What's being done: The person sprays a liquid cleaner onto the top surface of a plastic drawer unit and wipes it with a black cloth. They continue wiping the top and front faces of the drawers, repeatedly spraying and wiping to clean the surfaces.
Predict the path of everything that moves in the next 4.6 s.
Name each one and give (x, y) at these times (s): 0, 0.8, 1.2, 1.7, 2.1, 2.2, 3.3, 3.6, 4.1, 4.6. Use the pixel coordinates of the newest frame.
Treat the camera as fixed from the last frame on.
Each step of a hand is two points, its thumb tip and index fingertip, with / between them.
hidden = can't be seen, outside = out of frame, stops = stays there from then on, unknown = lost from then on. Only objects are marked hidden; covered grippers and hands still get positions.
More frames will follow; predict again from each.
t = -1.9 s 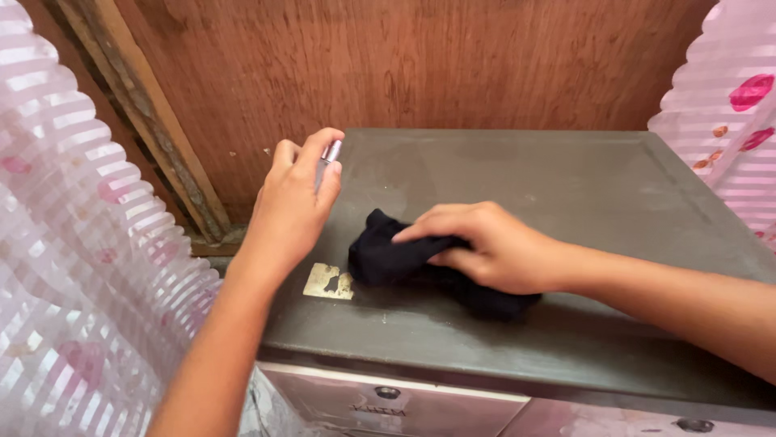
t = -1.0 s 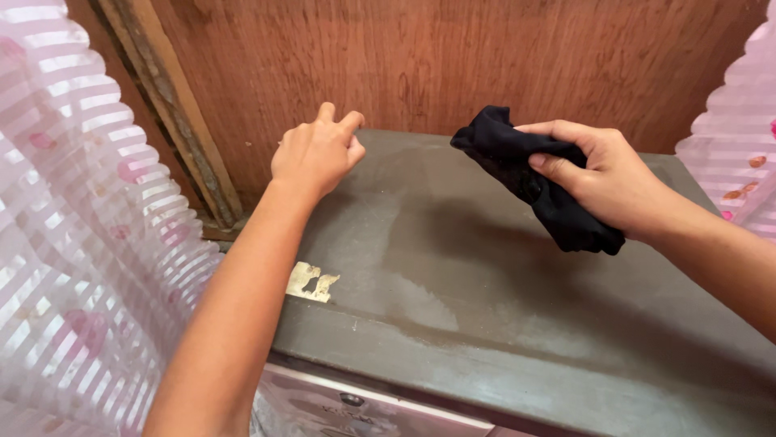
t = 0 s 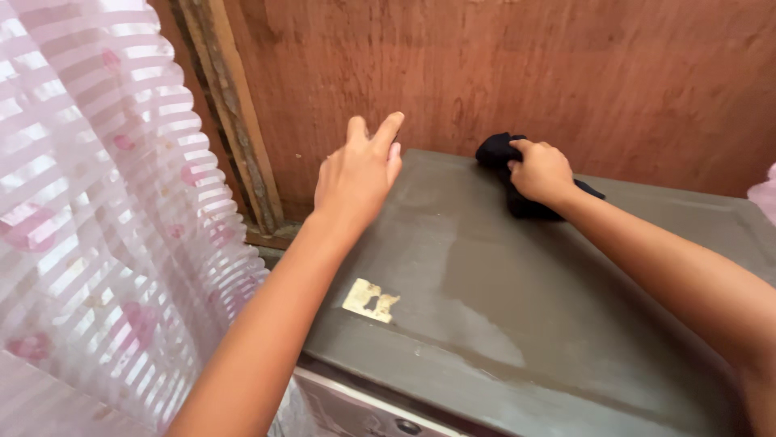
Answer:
black cloth: (509, 172) (433, 200) (429, 153) (414, 226) (475, 183) (465, 188) (378, 227) (355, 305) (352, 224) (292, 304)
small clear spray bottle: hidden (335, 216) (327, 219) (326, 210) (268, 278) (251, 302) outside outside outside outside
left hand: (396, 150)/(397, 119) (348, 210)/(331, 176) (346, 217)/(315, 178) (347, 206)/(314, 168) (301, 271)/(252, 225) (286, 291)/(235, 242) outside outside outside outside
right hand: (508, 166)/(510, 144) (443, 188)/(421, 171) (432, 164)/(429, 141) (418, 226)/(397, 202) (480, 199)/(469, 175) (474, 205)/(462, 179) (382, 234)/(370, 207) (370, 302)/(344, 272) (364, 229)/(338, 214) (313, 300)/(273, 265)

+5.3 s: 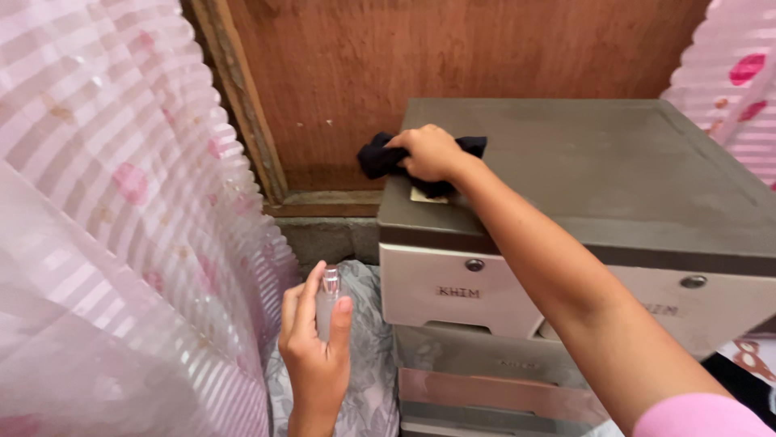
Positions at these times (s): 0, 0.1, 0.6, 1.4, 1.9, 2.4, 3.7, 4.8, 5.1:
black cloth: (398, 161) (394, 172) (515, 154) (563, 181) (425, 201) (635, 213) (479, 284) (561, 183) (456, 173)
small clear spray bottle: (327, 306) (342, 300) (375, 292) (389, 314) (364, 339) (391, 343) (405, 356) (380, 383) (387, 374)
left hand: (345, 298)/(322, 266) (359, 291)/(335, 260) (392, 286)/(368, 253) (406, 306)/(385, 274) (380, 331)/(359, 300) (409, 337)/(385, 299) (421, 351)/(397, 313) (394, 372)/(373, 337) (402, 369)/(379, 332)
right hand: (405, 164)/(390, 148) (406, 178)/(389, 161) (508, 145)/(503, 123) (575, 179)/(561, 152) (433, 208)/(412, 189) (643, 216)/(638, 186) (514, 295)/(481, 233) (556, 191)/(547, 144) (459, 190)/(470, 172)

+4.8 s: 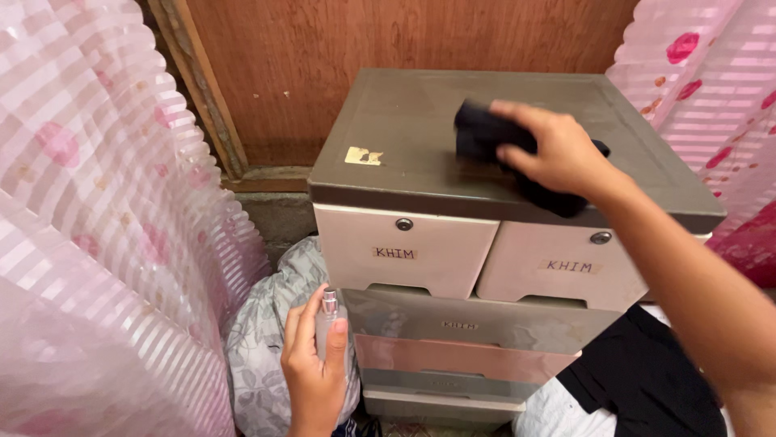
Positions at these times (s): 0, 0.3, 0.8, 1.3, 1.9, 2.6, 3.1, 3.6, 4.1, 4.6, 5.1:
black cloth: (507, 148) (415, 140) (575, 140) (421, 208) (605, 186) (420, 138) (603, 164) (758, 191) (773, 193) (768, 191) (677, 121)
small clear spray bottle: (327, 328) (332, 317) (347, 308) (347, 305) (354, 308) (340, 322) (486, 282) (632, 230) (640, 191) (632, 184) (656, 193)
left hand: (340, 317)/(324, 288) (345, 312)/(327, 280) (359, 304)/(345, 273) (359, 299)/(347, 270) (367, 307)/(344, 274) (348, 318)/(335, 294) (499, 287)/(464, 239) (641, 222)/(645, 200) (674, 198)/(685, 176) (665, 192)/(671, 177) (656, 200)/(668, 178)
right hand: (501, 155)/(495, 110) (416, 157)/(428, 140) (571, 148)/(571, 108) (421, 233)/(425, 204) (600, 192)/(612, 179) (412, 137)/(412, 102) (611, 169)/(605, 126) (773, 183)/(770, 156) outside outside/(773, 156) (680, 108)/(684, 84)

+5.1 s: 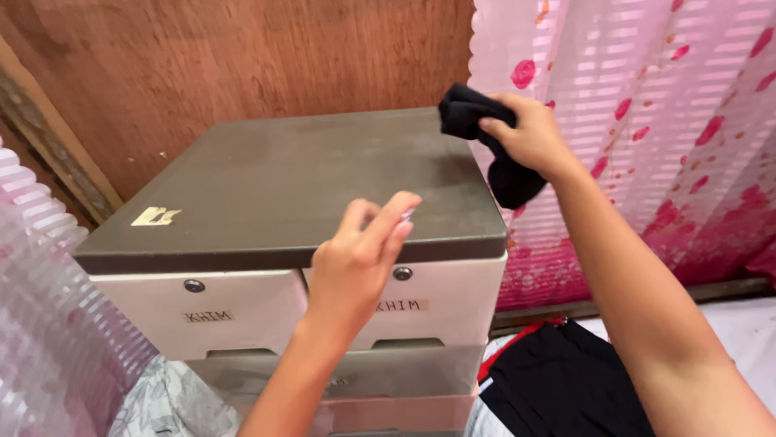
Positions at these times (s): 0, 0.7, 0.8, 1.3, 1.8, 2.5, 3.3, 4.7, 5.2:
black cloth: (487, 136) (446, 202) (450, 215) (424, 222) (498, 267) (326, 244) (95, 257) (511, 246) (599, 309)
small clear spray bottle: (404, 218) (359, 302) (360, 317) (320, 383) (319, 398) (292, 425) outside (361, 365) (448, 318)
left hand: (405, 226)/(413, 202) (352, 292)/(363, 269) (351, 306)/(362, 283) (309, 374)/(319, 343) (305, 384)/(315, 351) (276, 413)/(286, 380) outside/(100, 433) (362, 358)/(368, 323) (455, 313)/(449, 281)
right hand: (484, 124)/(484, 101) (456, 207)/(443, 187) (463, 224)/(447, 201) (435, 256)/(425, 211) (501, 286)/(518, 255) (334, 271)/(312, 242) (102, 282)/(57, 251) (522, 269)/(501, 243) (612, 331)/(622, 299)

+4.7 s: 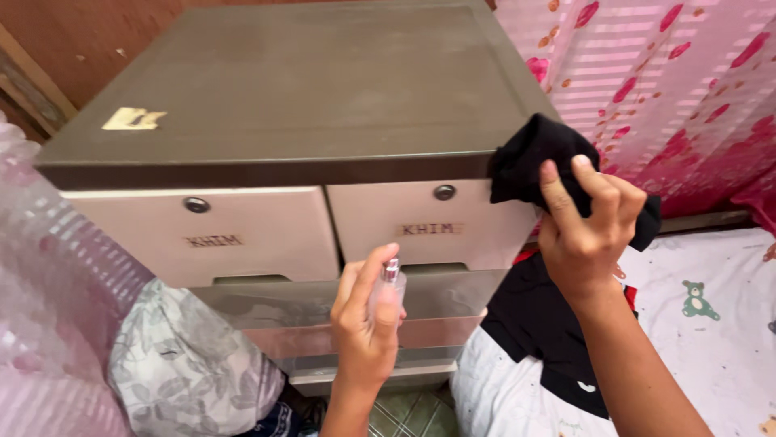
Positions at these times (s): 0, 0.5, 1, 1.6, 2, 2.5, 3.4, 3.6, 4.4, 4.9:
black cloth: (552, 170) (626, 239) (636, 263) (600, 266) (545, 269) (478, 262) (351, 229) (234, 183) (164, 180) (237, 185)
small clear spray bottle: (388, 294) (485, 246) (484, 223) (386, 232) (327, 246) (161, 243) (72, 277) (70, 352) (110, 367) (148, 357)
left hand: (390, 287)/(393, 251) (491, 241)/(488, 206) (490, 208)/(486, 181) (390, 220)/(381, 193) (336, 232)/(322, 208) (171, 226)/(138, 202) (83, 262)/(40, 239) (88, 336)/(36, 316) (128, 350)/(84, 331) (163, 341)/(126, 319)
right hand: (558, 196)/(543, 167) (634, 261)/(656, 229) (642, 288)/(667, 261) (610, 290)/(631, 258) (554, 289)/(573, 256) (488, 286)/(500, 257) (376, 261)/(354, 228) (260, 203)/(202, 186) (173, 211)/(113, 185) (246, 208)/(188, 188)

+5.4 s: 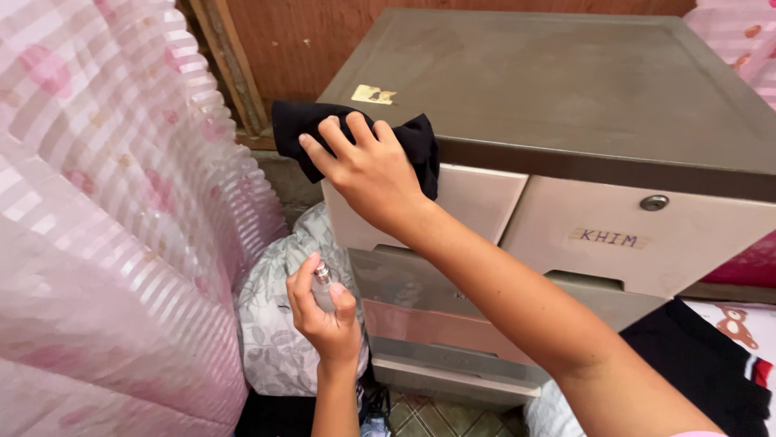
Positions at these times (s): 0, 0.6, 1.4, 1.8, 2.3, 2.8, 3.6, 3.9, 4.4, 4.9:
black cloth: (352, 136) (567, 176) (380, 140) (602, 181) (560, 173) (733, 192) (741, 187) outside (754, 189) (729, 173)
small clear spray bottle: (324, 290) (394, 280) (339, 295) (432, 275) (465, 284) (535, 284) (553, 289) (548, 287) (594, 274) (669, 249)
left hand: (336, 280)/(314, 257) (405, 272)/(386, 245) (350, 284)/(326, 262) (444, 269)/(427, 241) (475, 278)/(461, 249) (546, 279)/(536, 247) (562, 286)/(549, 256) (558, 283)/(546, 254) (603, 272)/(595, 241) (675, 249)/(657, 218)
right hand: (333, 164)/(307, 132) (553, 196)/(515, 170) (370, 169)/(337, 136) (589, 203)/(559, 179) (545, 199)/(522, 168) (726, 215)/(712, 180) (728, 223)/(741, 186) outside (752, 216)/outside (743, 188)/(764, 157)

